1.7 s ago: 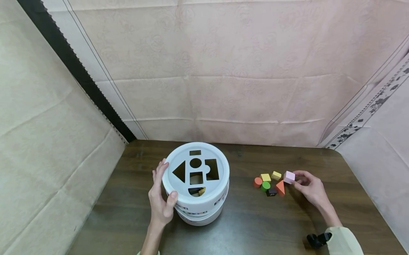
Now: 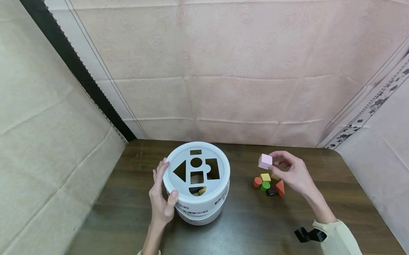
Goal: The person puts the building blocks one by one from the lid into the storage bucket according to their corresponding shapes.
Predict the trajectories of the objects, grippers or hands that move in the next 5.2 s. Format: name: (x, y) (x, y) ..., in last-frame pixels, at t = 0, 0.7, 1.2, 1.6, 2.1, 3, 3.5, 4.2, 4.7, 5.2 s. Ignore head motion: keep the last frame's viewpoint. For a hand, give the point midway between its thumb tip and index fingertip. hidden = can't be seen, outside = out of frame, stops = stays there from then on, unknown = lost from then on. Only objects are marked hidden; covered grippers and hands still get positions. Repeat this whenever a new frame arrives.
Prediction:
pink cube block: (265, 161) (227, 164) (209, 168) (199, 173) (196, 177) hidden hidden hidden hidden hidden
right hand: (268, 162) (230, 164) (212, 169) (201, 173) (201, 176) (273, 172) (286, 183) (283, 186) stops

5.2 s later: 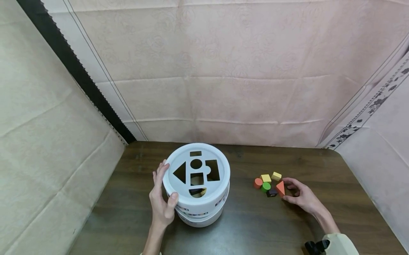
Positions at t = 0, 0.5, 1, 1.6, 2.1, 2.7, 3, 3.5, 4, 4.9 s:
orange triangular block: (281, 188) (281, 189) (281, 186) (277, 179) (270, 172) (258, 164) (249, 162) (225, 164) (199, 166) (179, 169)
right hand: (281, 188) (281, 188) (283, 185) (280, 179) (273, 171) (261, 163) (253, 160) (231, 163) (206, 165) (184, 169)

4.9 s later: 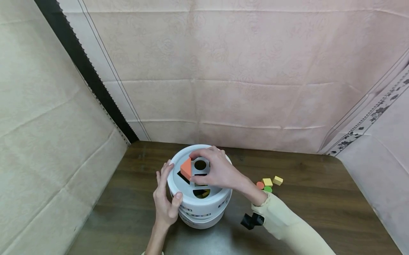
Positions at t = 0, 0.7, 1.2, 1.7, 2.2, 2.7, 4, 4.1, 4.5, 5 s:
dark purple rectangular block: (273, 196) (273, 196) (273, 196) (273, 196) (273, 196) (273, 196) (274, 194) (274, 193) (274, 189) (266, 176)
right hand: (189, 169) (209, 158) (267, 162) (277, 188) (277, 193) (275, 195) (276, 195) (276, 194) (275, 189) (269, 177)

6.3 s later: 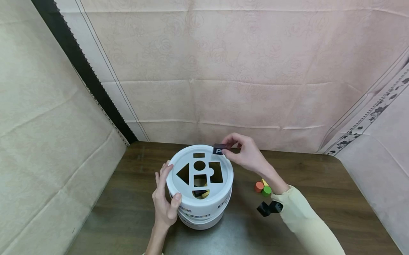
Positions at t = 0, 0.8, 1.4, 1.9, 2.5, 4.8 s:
dark purple rectangular block: (219, 149) (203, 149) (199, 155) hidden hidden hidden
right hand: (221, 149) (205, 149) (202, 152) (227, 147) (266, 161) (279, 178)

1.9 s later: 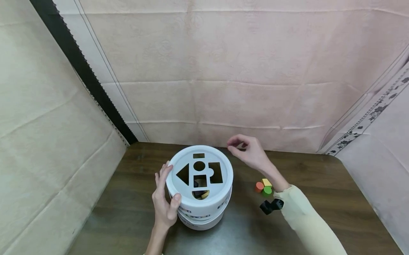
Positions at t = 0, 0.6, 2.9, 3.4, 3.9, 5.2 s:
yellow rectangular block: (278, 180) (278, 180) (278, 177) (274, 171) (267, 165) (230, 146)
right hand: (227, 147) (265, 161) (279, 178) (276, 172) (269, 166) (232, 147)

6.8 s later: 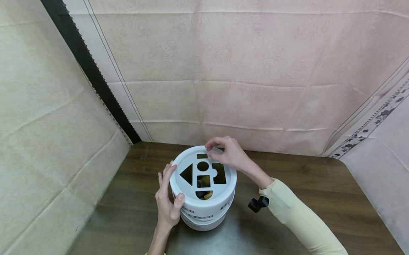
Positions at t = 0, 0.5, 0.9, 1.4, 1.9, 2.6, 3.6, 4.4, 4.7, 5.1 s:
green cylinder block: (270, 193) (270, 193) (270, 193) (270, 193) (270, 193) (270, 193) (271, 190) (261, 168) (252, 163) (236, 158)
right hand: (206, 151) (247, 154) (271, 176) (274, 192) (272, 194) (270, 193) (270, 191) (262, 168) (252, 163) (236, 159)

